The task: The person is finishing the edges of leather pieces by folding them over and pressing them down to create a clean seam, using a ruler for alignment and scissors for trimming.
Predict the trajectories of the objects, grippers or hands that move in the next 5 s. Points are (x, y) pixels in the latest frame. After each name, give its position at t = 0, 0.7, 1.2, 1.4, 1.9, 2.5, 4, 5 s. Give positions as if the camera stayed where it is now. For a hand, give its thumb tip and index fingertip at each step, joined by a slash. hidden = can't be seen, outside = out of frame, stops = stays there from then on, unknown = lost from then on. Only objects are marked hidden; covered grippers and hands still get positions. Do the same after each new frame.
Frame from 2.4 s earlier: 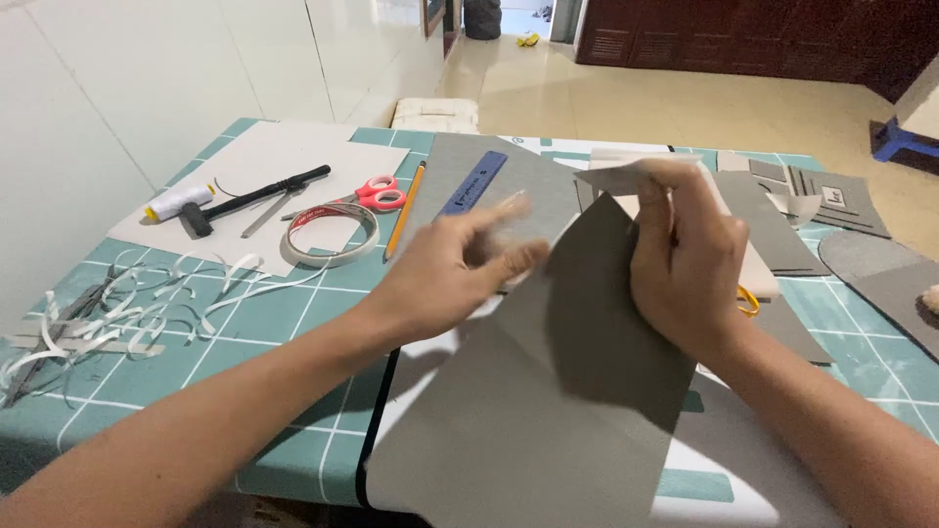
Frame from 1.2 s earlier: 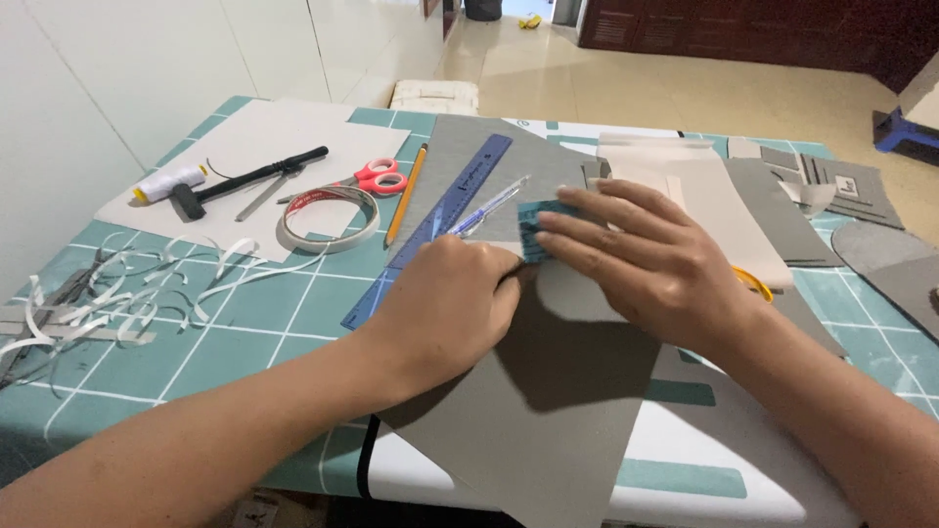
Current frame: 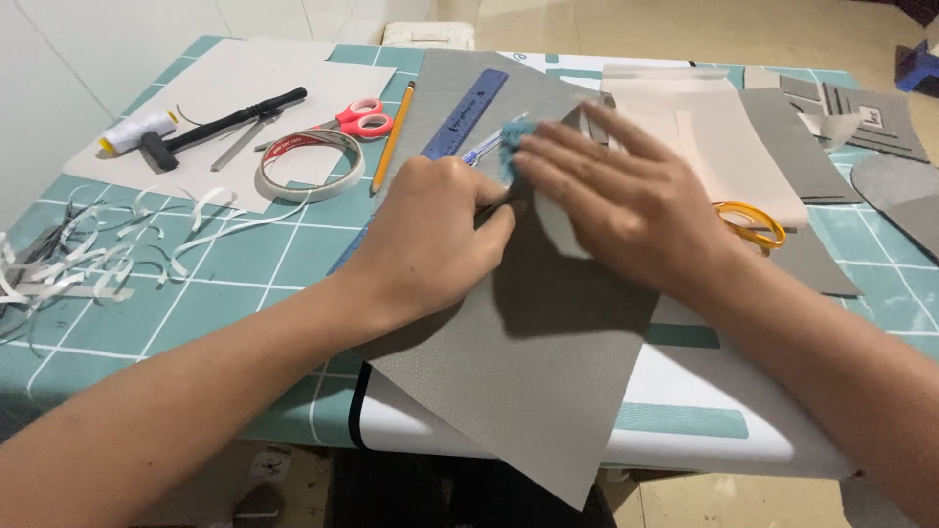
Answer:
grey rectangular leather sheet: (521, 330) (520, 330) (517, 333) (530, 333) (517, 337) (532, 336) (520, 339) (541, 369)
small blue-backed sandpaper piece: (516, 147) (524, 138) (525, 154) (577, 115) (516, 166) (585, 103) (547, 135) (554, 122)
left hand: (500, 210)/(458, 234) (510, 213)/(456, 230) (489, 228)/(452, 224) (517, 219)/(461, 242) (496, 224)/(452, 235) (519, 227)/(464, 242) (519, 220)/(451, 227) (544, 253)/(509, 286)
right hand: (554, 179)/(515, 163) (567, 172)/(529, 160) (560, 194)/(527, 173) (612, 143)/(575, 129) (547, 215)/(517, 190) (627, 133)/(586, 119) (583, 174)/(553, 168) (584, 136)/(567, 114)

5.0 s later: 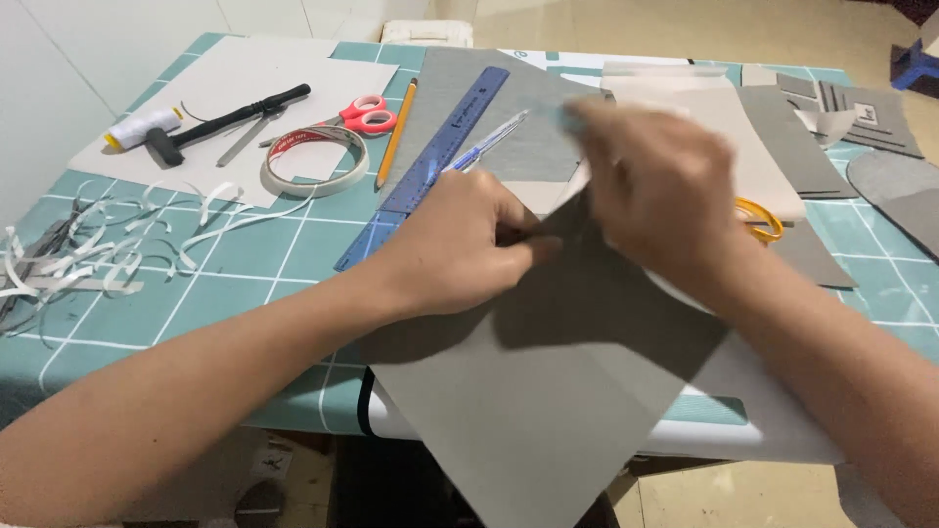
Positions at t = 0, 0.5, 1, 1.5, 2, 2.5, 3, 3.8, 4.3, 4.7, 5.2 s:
grey rectangular leather sheet: (546, 359) (627, 309) (635, 290) (642, 273) (596, 256) (607, 265) (599, 246) (601, 250) (601, 247) (603, 247) (594, 249)
small blue-backed sandpaper piece: (558, 117) (633, 66) (666, 44) (715, 19) (563, 130) (536, 128) (598, 104) (599, 109) (621, 94) (636, 98) (599, 96)
left hand: (548, 246)/(513, 278) (549, 255)/(477, 264) (519, 118)/(506, 150) (566, 253)/(534, 281) (528, 172)/(503, 217) (531, 171)/(474, 218) (532, 168)/(481, 218) (531, 172)/(494, 215) (523, 165)/(503, 210) (524, 166)/(517, 207) (523, 165)/(519, 204)
right hand: (587, 131)/(571, 110) (668, 83)/(667, 92) (700, 63)/(699, 73) (748, 31)/(746, 68) (604, 148)/(570, 136) (587, 150)/(553, 143) (632, 130)/(613, 117) (619, 136)/(608, 132) (647, 113)/(632, 103) (665, 111)/(653, 105) (629, 116)/(619, 114)

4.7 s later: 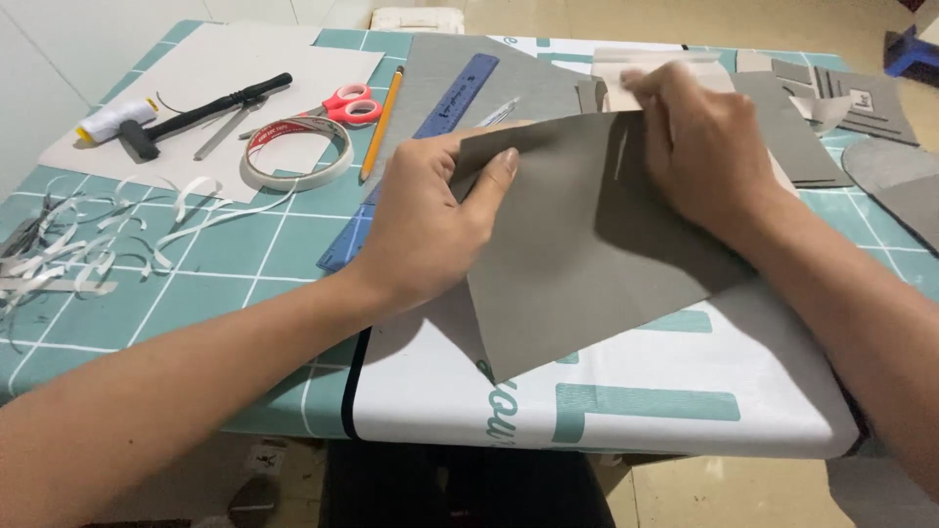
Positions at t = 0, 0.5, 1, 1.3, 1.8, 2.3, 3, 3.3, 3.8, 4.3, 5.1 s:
grey rectangular leather sheet: (594, 238) (584, 239) (575, 255) (592, 225) (592, 238) (615, 262) (638, 262) (616, 271) (609, 253) (612, 265) (611, 267)
small blue-backed sandpaper piece: (628, 82) (589, 80) (535, 113) (620, 61) (612, 58) (571, 85) (605, 91) (551, 110) (543, 127) (560, 125) (567, 114)
left hand: (511, 154)/(504, 197) (510, 153)/(506, 194) (509, 141)/(477, 194) (506, 127)/(504, 168) (515, 138)/(536, 132) (513, 109)/(521, 113) (547, 197)/(473, 241) (536, 189)/(479, 240) (529, 169)/(478, 232) (527, 167)/(465, 222) (521, 162)/(462, 212)
right hand: (657, 96)/(645, 90) (620, 101)/(610, 98) (574, 137)/(559, 133) (658, 65)/(642, 66) (654, 63)/(641, 61) (620, 95)/(612, 95) (632, 96)/(624, 96) (608, 110)/(588, 135) (581, 140)/(568, 145) (588, 136)/(587, 138) (599, 123)/(598, 127)

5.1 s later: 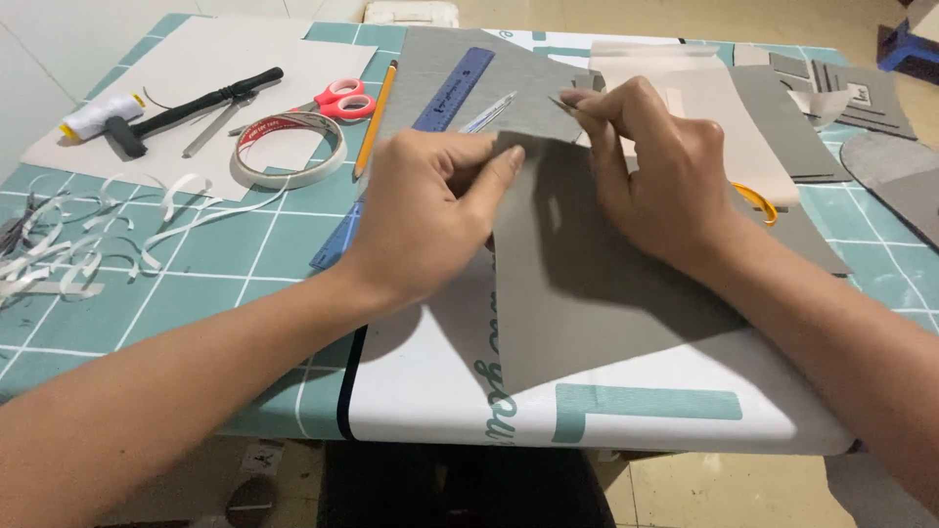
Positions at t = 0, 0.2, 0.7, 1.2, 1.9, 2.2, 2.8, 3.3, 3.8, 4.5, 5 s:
grey rectangular leather sheet: (609, 261) (604, 273) (610, 247) (603, 242) (594, 239) (599, 233) (595, 224) (562, 200) (584, 203) (568, 210) (533, 169)
small blue-backed sandpaper piece: (563, 104) (520, 132) (577, 122) (577, 124) (540, 77) (562, 115) (612, 33) (608, 99) (676, 24) (599, 108) hidden
left hand: (517, 154)/(456, 206) (516, 148)/(496, 208) (504, 134)/(446, 192) (503, 123)/(500, 172) (509, 120)/(455, 183) (487, 104)/(427, 179) (496, 104)/(428, 173) (464, 68)/(413, 151) (492, 90)/(462, 154) (475, 77)/(461, 134) (435, 25)/(354, 113)
right hand: (596, 113)/(595, 118) (570, 146)/(553, 144) (616, 131)/(586, 125) (611, 131)/(604, 133) (590, 98)/(576, 94) (611, 127)/(596, 124) (651, 58)/(639, 60) (645, 106)/(631, 97) (725, 40)/(715, 37) (636, 117)/(622, 108) (705, 74)/(691, 80)

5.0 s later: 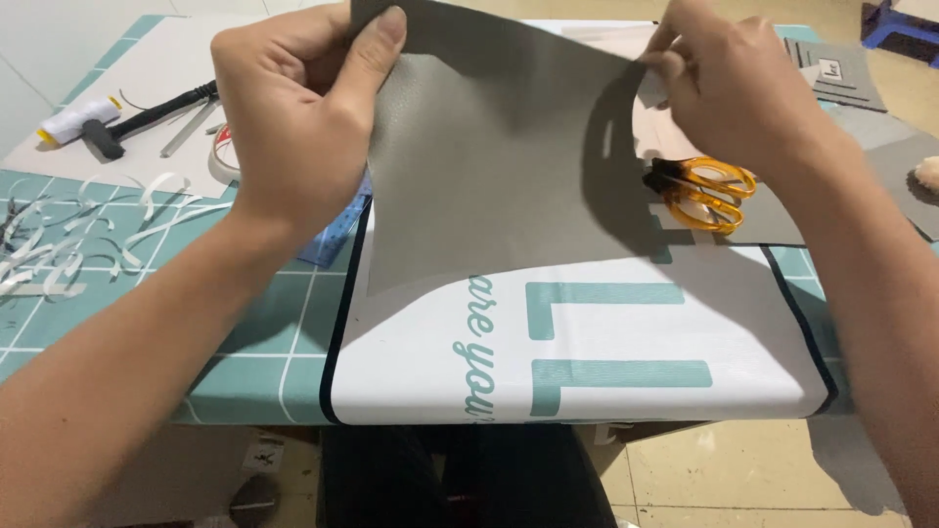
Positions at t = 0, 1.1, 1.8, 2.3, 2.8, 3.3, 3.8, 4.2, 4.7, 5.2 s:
grey rectangular leather sheet: (506, 154) (510, 270) (552, 305) (560, 270) (577, 224) (576, 218) (576, 202) (572, 196) (594, 245) (601, 273)
small blue-backed sandpaper piece: hidden (611, 155) hidden hidden hidden hidden hidden hidden hidden (447, 118)
left hand: (397, 12)/(321, 101) (447, 84)/(440, 95) (488, 93)/(488, 113) (412, 25)/(429, 124) (370, 8)/(366, 108) (341, 81)/(309, 77) (436, 67)/(432, 76) (471, 141)/(461, 145) (500, 132)/(472, 188) (501, 143)/(474, 213)
right hand: (672, 55)/(659, 62) (607, 122)/(587, 134) (516, 103)/(537, 154) (524, 129)/(588, 154) (567, 87)/(566, 105) (570, 81)/(564, 98) (582, 67)/(579, 80) (590, 57)/(585, 64) (596, 71)/(558, 31) (518, 136)/(457, 123)

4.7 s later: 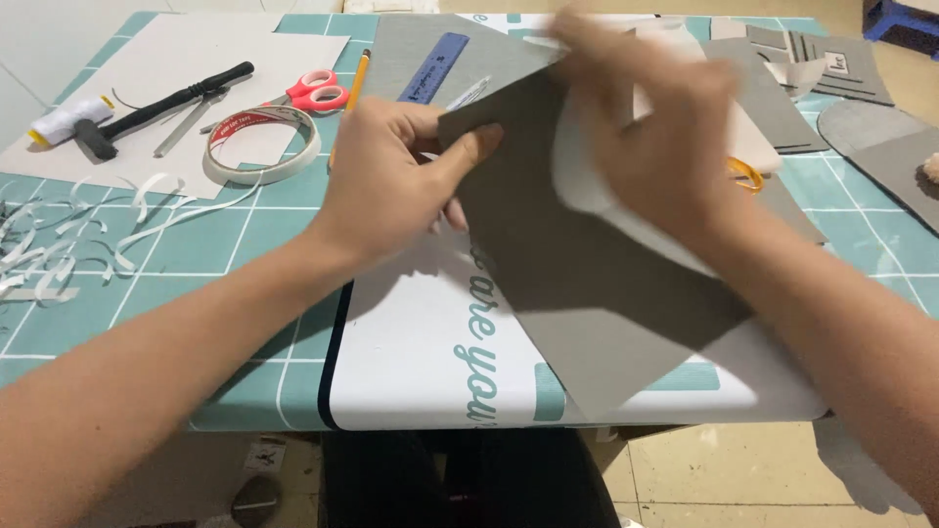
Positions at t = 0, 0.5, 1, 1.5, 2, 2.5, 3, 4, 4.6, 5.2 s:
grey rectangular leather sheet: (594, 246) (602, 276) (594, 255) (587, 268) (585, 259) (590, 266) (594, 272) (611, 259) (605, 268) (609, 267)
small blue-backed sandpaper piece: hidden (442, 118) (490, 87) (456, 109) (461, 101) hidden hidden (545, 53) (512, 77) (557, 48)
left hand: (497, 131)/(469, 189) (498, 143)/(471, 215) (495, 135)/(456, 198) (471, 137)/(425, 182) (477, 118)/(450, 170) (487, 124)/(466, 176) (484, 145)/(457, 190) (489, 145)/(504, 125) (484, 157)/(506, 137) (466, 152)/(493, 123)
right hand: (595, 68)/(556, 26) (516, 135)/(452, 123) (563, 112)/(494, 85) (516, 140)/(458, 114) (528, 128)/(463, 109) (539, 133)/(462, 107) (495, 144)/(433, 135) (596, 103)/(536, 69) (578, 112)/(512, 75) (616, 106)/(553, 72)

